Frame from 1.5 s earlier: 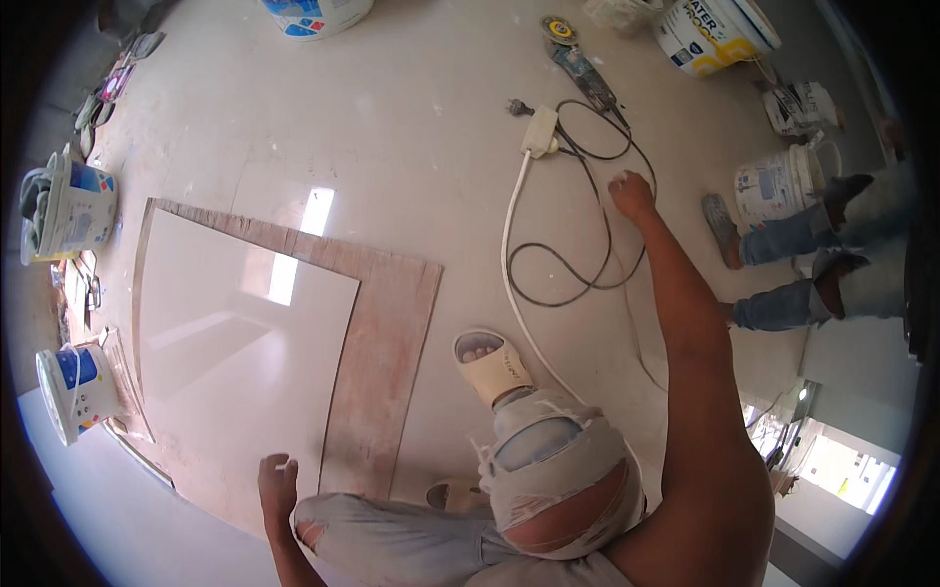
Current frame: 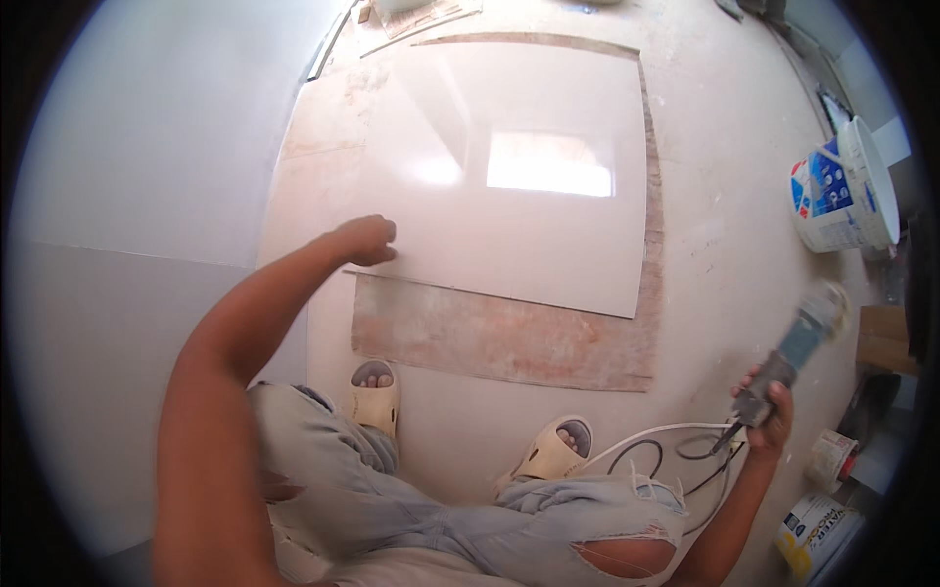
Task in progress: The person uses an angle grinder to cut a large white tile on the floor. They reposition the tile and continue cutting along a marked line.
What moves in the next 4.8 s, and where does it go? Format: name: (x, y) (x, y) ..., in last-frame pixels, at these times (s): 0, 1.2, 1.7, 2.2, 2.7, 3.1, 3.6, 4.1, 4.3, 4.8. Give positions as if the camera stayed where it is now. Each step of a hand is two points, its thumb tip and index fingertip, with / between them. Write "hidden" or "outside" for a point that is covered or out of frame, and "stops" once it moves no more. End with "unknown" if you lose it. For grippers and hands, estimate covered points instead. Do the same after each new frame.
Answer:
blue angle grinder with cord: (793, 352) (467, 193) (469, 199) (462, 196) stops
left hand: (391, 256)/(384, 242) (454, 301)/(446, 259) (448, 295)/(441, 250) (445, 284)/(436, 251) (448, 287)/(437, 249) (451, 288)/(442, 254) (452, 288)/(443, 254) (448, 286)/(443, 250) stops
right hand: (776, 386)/(768, 358) (453, 243)/(485, 222) (444, 242)/(482, 225) (440, 237)/(477, 220) (440, 236)/(478, 220) (444, 239)/(481, 222) stops

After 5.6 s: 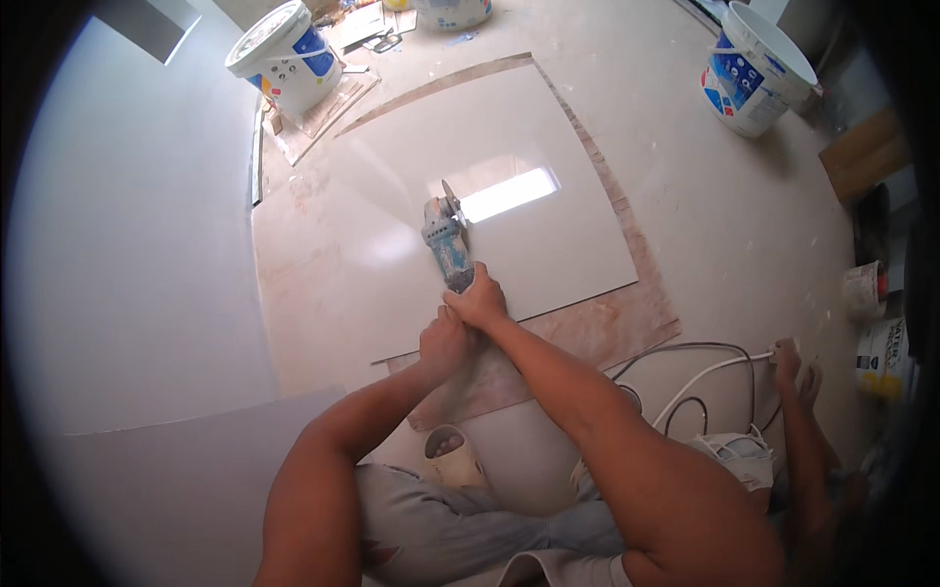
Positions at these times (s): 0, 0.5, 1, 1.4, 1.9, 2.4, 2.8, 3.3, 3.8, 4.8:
blue angle grinder with cord: (451, 251) (451, 247) (452, 245) (453, 195) (439, 121) (434, 103) (433, 100) (429, 99) (434, 96) (439, 95)
left hand: (473, 333)/(450, 312) (472, 330)/(448, 308) (469, 344)/(443, 294) (445, 340)/(422, 273) (448, 350)/(424, 283) (449, 353)/(426, 289) (451, 352)/(427, 290) (447, 355)/(422, 291) (459, 354)/(431, 292) (472, 350)/(444, 291)
right hand: (447, 295)/(472, 269) (447, 290)/(471, 266) (447, 288)/(474, 264) (443, 237)/(471, 220) (428, 153)/(455, 146) (424, 134)/(448, 128) (421, 129)/(446, 124) (419, 129)/(442, 124) (424, 126)/(447, 122) (431, 124)/(452, 123)

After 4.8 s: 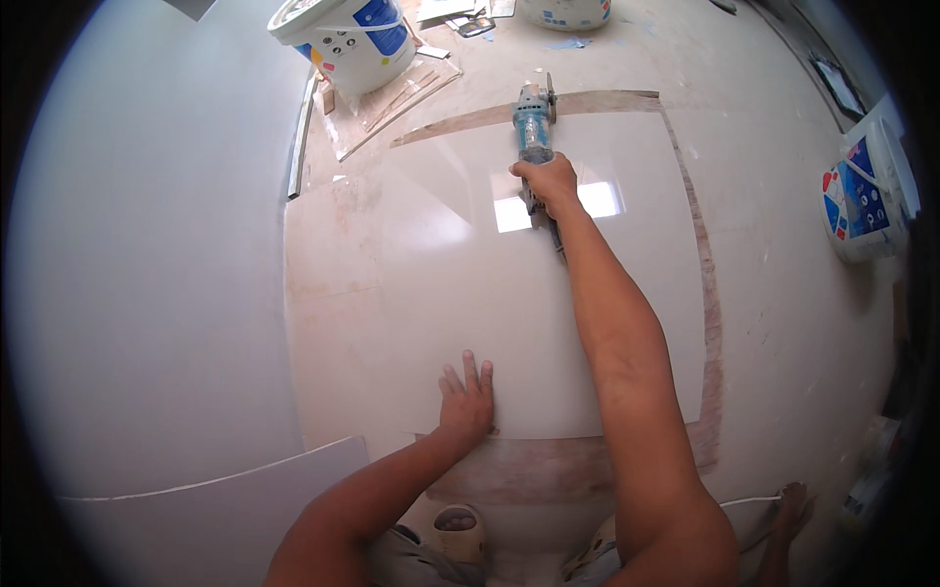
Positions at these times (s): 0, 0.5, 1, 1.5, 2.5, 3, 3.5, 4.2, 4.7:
blue angle grinder with cord: (533, 131) (530, 130) (454, 248) (503, 280) (538, 299) (574, 253) (756, 220) (545, 129) (507, 85)
left hand: (495, 430)/(484, 364) (496, 428)/(484, 363) (487, 422)/(474, 355) (543, 424)/(509, 365) (545, 356)/(518, 323) (542, 342)/(511, 288) (512, 359)/(496, 287) (491, 348)/(475, 259) (486, 357)/(468, 268)
right hand: (515, 170)/(540, 167) (513, 172)/(541, 166) (454, 303)/(483, 263) (494, 342)/(528, 301) (525, 359)/(556, 314) (554, 323)/(584, 285) (732, 284)/(748, 260) (531, 175)/(556, 164) (490, 119)/(519, 114)

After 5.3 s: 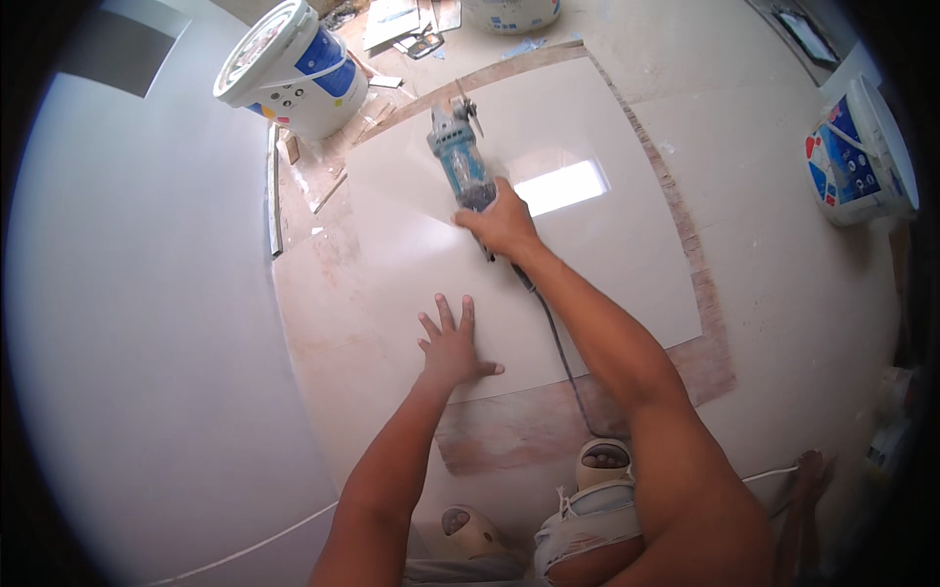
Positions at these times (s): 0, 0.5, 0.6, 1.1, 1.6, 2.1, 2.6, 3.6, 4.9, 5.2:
blue angle grinder with cord: (466, 167) (458, 249) (466, 251) (649, 227) (761, 265) (760, 257) (765, 256) stops
large glossy white tile: (517, 220) (517, 220) (517, 220) (517, 220) (517, 220) (517, 220) (517, 220) (517, 220) (483, 249) (474, 245)
left hand: (495, 367)/(462, 298) (508, 335)/(484, 313) (504, 337)/(475, 314) (417, 363)/(397, 374) (451, 373)/(406, 380) (430, 378)/(393, 389) (422, 377)/(383, 386) (429, 379)/(388, 387) (459, 391)/(443, 403) (549, 410)/(552, 427)
right hand: (460, 219)/(487, 191) (462, 301)/(487, 257) (473, 303)/(497, 257) (638, 274)/(672, 233) (743, 297)/(779, 282) (742, 280)/(779, 270) (750, 281)/(781, 268) (747, 297)/(769, 285) (585, 260)/(603, 257) (568, 119)/(581, 100)

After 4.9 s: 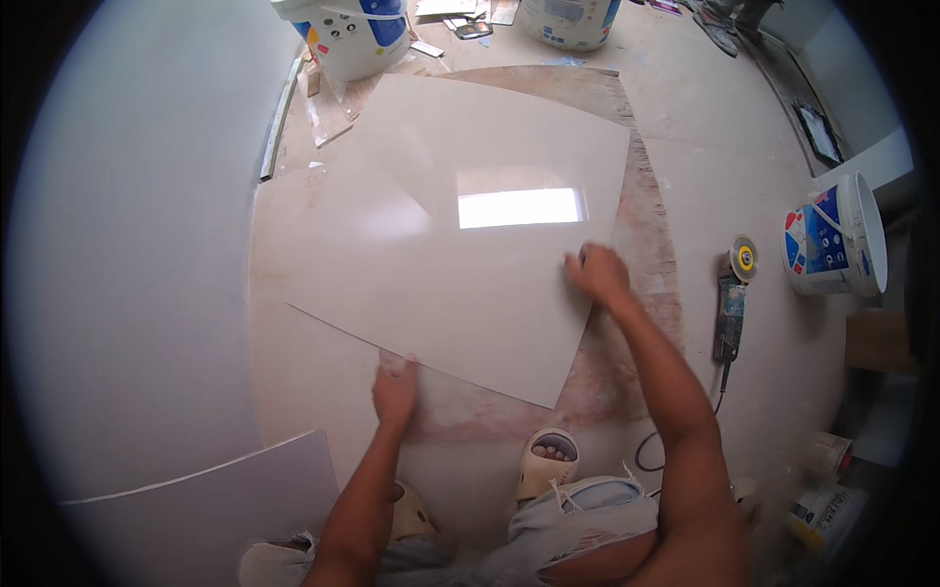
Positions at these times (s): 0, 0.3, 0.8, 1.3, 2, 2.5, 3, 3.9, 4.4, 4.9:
large glossy white tile: (470, 227) (456, 224) (448, 229) (463, 235) (486, 263) (522, 266) (525, 262) (505, 248) (508, 244) (504, 220)
left hand: (413, 359)/(392, 370) (503, 394)/(499, 415) (506, 382)/(504, 405) (475, 394)/(448, 422) (429, 399)/(375, 397) (418, 359)/(377, 376) (408, 362)/(379, 380) (409, 365)/(390, 387) (394, 356)/(393, 385) (382, 286)/(364, 310)
right hand: (567, 259)/(583, 262) (584, 134)/(600, 122) (580, 127)/(603, 126) (615, 171)/(640, 177) (656, 288)/(676, 298) (667, 344)/(686, 358) (676, 341)/(688, 364) (604, 385)/(613, 409) (603, 300)/(625, 303) (632, 153)/(653, 155)

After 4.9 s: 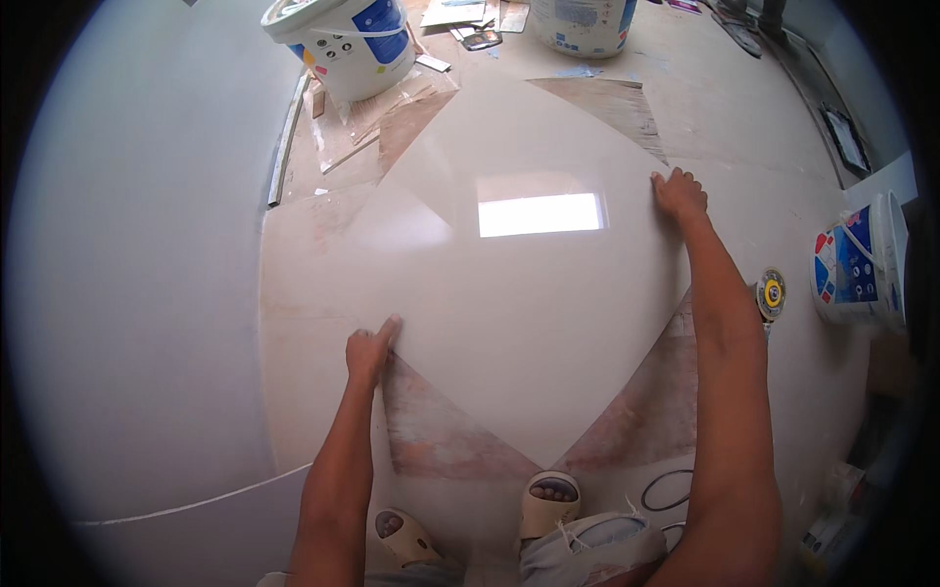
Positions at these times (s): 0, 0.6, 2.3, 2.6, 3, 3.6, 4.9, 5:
blue angle grinder with cord: (768, 316) (768, 316) (754, 338) (761, 325) (745, 356) (450, 276) (442, 181) (442, 167)
large glossy white tile: (520, 249) (515, 242) (533, 249) (535, 237) (530, 237) (545, 245) stops
left hand: (394, 320)/(376, 342) (477, 414)/(424, 389) (413, 325)/(372, 309) (416, 350)/(378, 352) (425, 360)/(388, 360) (472, 366)/(448, 354) (443, 393)/(420, 323) (444, 396)/(420, 326)
right hand: (654, 176)/(677, 176) (678, 215)/(697, 221) (733, 370)/(765, 370) (747, 350)/(763, 347) (699, 368)/(698, 346) (438, 331)/(472, 298) (425, 235)/(455, 215) (423, 220)/(453, 202)

